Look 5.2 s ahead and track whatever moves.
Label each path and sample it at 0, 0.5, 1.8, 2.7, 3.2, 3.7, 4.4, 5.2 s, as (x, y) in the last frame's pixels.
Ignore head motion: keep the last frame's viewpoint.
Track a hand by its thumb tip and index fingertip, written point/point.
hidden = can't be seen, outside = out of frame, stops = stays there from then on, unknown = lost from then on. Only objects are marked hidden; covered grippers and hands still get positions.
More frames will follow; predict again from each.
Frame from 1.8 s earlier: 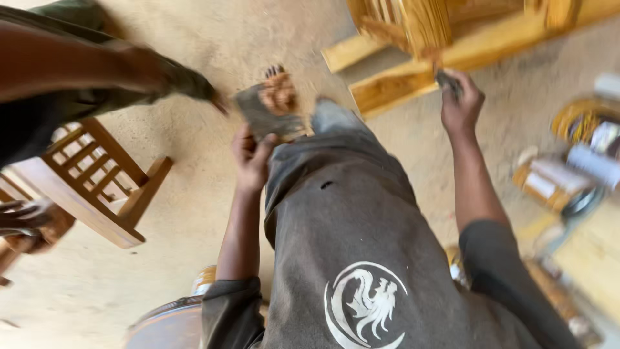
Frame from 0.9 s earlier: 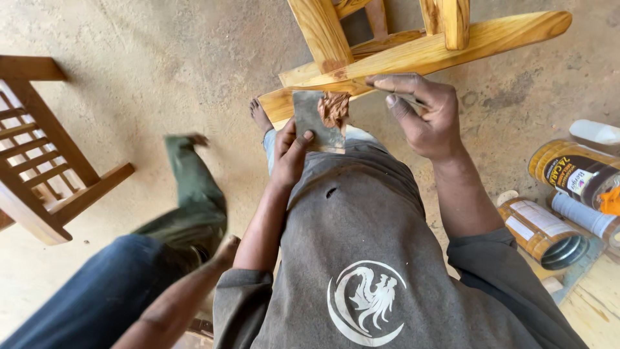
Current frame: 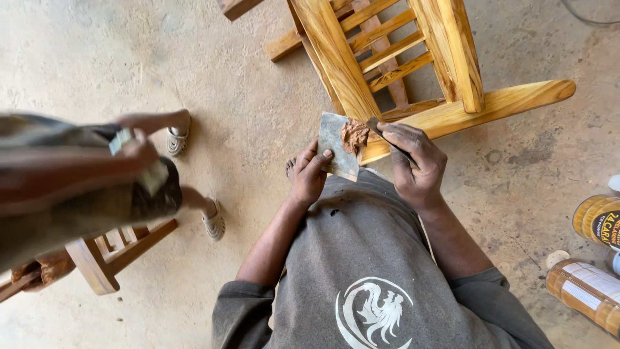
metal plate with brown wood filler: (342, 145) (338, 144) (292, 168) (314, 223) (325, 223) (322, 217) (325, 216) (316, 222)
small dark metal scraper: (387, 135) (381, 136) (415, 140) (376, 146) (374, 145) (393, 127) (391, 116) (404, 99)
left hand: (327, 152)/(337, 136) (323, 150)/(334, 137) (282, 176)/(289, 160) (313, 234)/(309, 216) (326, 236)/(319, 218) (324, 233)/(316, 213) (326, 230)/(319, 212) (321, 236)/(313, 219)
right hand: (390, 141)/(388, 133) (385, 144)/(383, 134) (420, 149)/(416, 132) (373, 162)/(365, 150) (378, 146)/(372, 146) (399, 123)/(387, 120) (396, 111)/(382, 111) (417, 93)/(396, 101)

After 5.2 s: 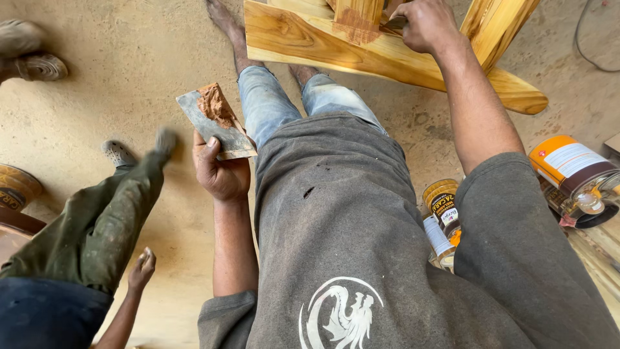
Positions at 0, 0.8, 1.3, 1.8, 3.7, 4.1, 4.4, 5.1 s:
metal plate with brown wood filler: (215, 121) (217, 119) (206, 125) (214, 122) (287, 78) (335, 86) (327, 92) (305, 106)
small dark metal scraper: (397, 21) (414, 33) (413, 34) (413, 36) hidden (465, 98) (458, 93) (421, 107)
left hand: (215, 143)/(214, 115) (217, 141)/(216, 109) (204, 149)/(201, 117) (210, 144)/(210, 114) (273, 92)/(282, 68) (320, 105)/(332, 76) (315, 109)/(327, 78) (293, 124)/(302, 95)
right hand: (414, 24)/(388, 17) (421, 32)/(414, 21) unknown

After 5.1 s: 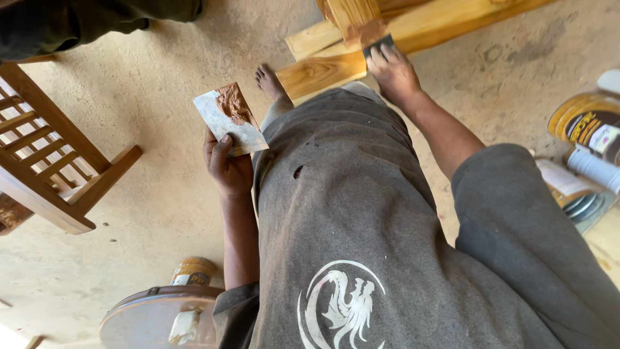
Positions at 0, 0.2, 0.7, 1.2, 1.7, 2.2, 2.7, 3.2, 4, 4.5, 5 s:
metal plate with brown wood filler: (230, 119) (226, 123) (227, 119) (228, 118) (224, 132) (225, 126) (219, 114) (214, 124) (239, 132) (229, 135) (223, 118)
small dark metal scraper: (379, 47) (372, 69) (363, 20) (383, 36) (364, 50) (350, 14) hidden hidden hidden (368, 51) hidden
left hand: (226, 139)/(224, 112) (225, 145)/(220, 115) (223, 142)/(219, 115) (226, 138)/(222, 113) (223, 151)/(217, 127) (223, 147)/(219, 123) (215, 135)/(211, 109) (214, 144)/(209, 117) (236, 151)/(230, 125) (228, 156)/(223, 129) (221, 140)/(218, 113)
right hand: (379, 69)/(365, 53) (383, 67)/(377, 68) (364, 27)/(348, 17) (391, 38)/(373, 35) (360, 64)/(345, 53) (356, 11)/(336, 15) (386, 25)/(363, 25) (386, 69)/(365, 64) (378, 68)/(360, 72) (372, 59)/(348, 53) (380, 4)/outside

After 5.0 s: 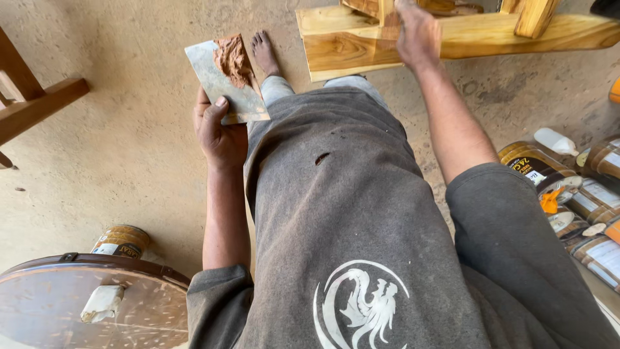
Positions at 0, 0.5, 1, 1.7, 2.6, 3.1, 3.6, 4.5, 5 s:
metal plate with brown wood filler: (227, 80) (235, 81) (237, 87) (235, 71) (219, 118) (208, 59) (243, 75) (278, 126) (243, 180)
small dark metal scraper: hidden hidden hidden hidden (446, 5) (444, 80) (424, 76) hidden hidden
left hand: (219, 103)/(221, 72) (226, 102)/(229, 70) (229, 105)/(230, 75) (228, 94)/(230, 64) (219, 137)/(215, 115) (206, 88)/(206, 60) (240, 100)/(237, 69) (275, 145)/(271, 118) (248, 193)/(236, 173)
right hand: (404, 13)/outside (390, 52)/(373, 44) (391, 45)/(376, 47) unknown

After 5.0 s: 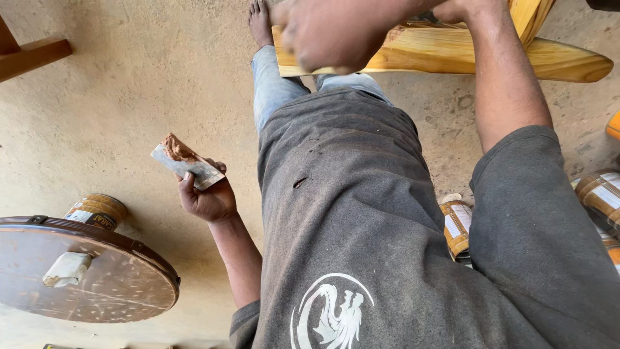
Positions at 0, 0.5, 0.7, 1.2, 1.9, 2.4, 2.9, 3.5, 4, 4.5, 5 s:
metal plate with brown wood filler: (186, 162) (237, 93) (301, 32) (312, 20) (299, 41) (262, 48) (249, 75) (260, 86) (256, 85) (256, 91) (249, 88)
small dark metal scraper: hidden (424, 8) (432, 61) (411, 117) (414, 98) (432, 73) (434, 65) (439, 65) (439, 65) (438, 63) (437, 58)
left hand: (189, 176)/(179, 153) (231, 107)/(230, 85) (285, 46)/(288, 24) (299, 28)/(305, 7) (283, 50)/(291, 27) (250, 63)/(257, 37) (245, 94)/(243, 63) (255, 103)/(251, 75) (251, 103)/(250, 79) (251, 109)/(249, 86) (244, 106)/(241, 78)

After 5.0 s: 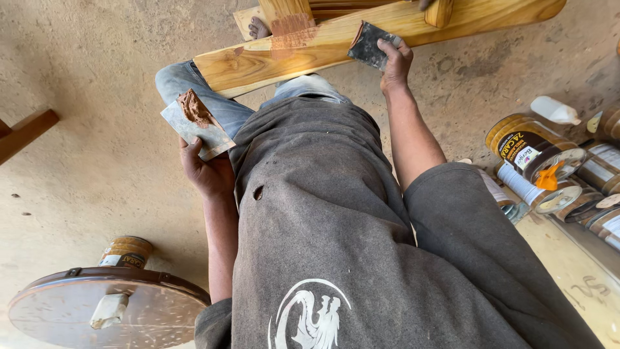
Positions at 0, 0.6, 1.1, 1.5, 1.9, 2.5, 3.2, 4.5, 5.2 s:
metal plate with brown wood filler: (197, 125) (194, 111) (194, 111) (191, 110) (192, 107) (192, 101) (198, 96) (195, 91) (204, 98)
small dark metal scraper: (373, 46) (371, 45) (371, 49) (371, 49) (375, 48) (372, 48) (374, 42) (376, 42) (400, 25)
left hand: (195, 143)/(187, 118) (192, 129)/(183, 102) (191, 130)/(184, 104) (187, 129)/(180, 102) (188, 125)/(183, 97) (188, 119)/(182, 93) (197, 112)/(192, 85) (191, 105)/(182, 78) (199, 110)/(192, 83)
right hand: (378, 28)/(380, 22) (376, 30)/(377, 24) (374, 35)/(377, 31) (375, 33)/(376, 29) (378, 32)/(379, 27) (375, 31)/(377, 25) (376, 24)/(379, 18) (378, 23)/(380, 16) outside

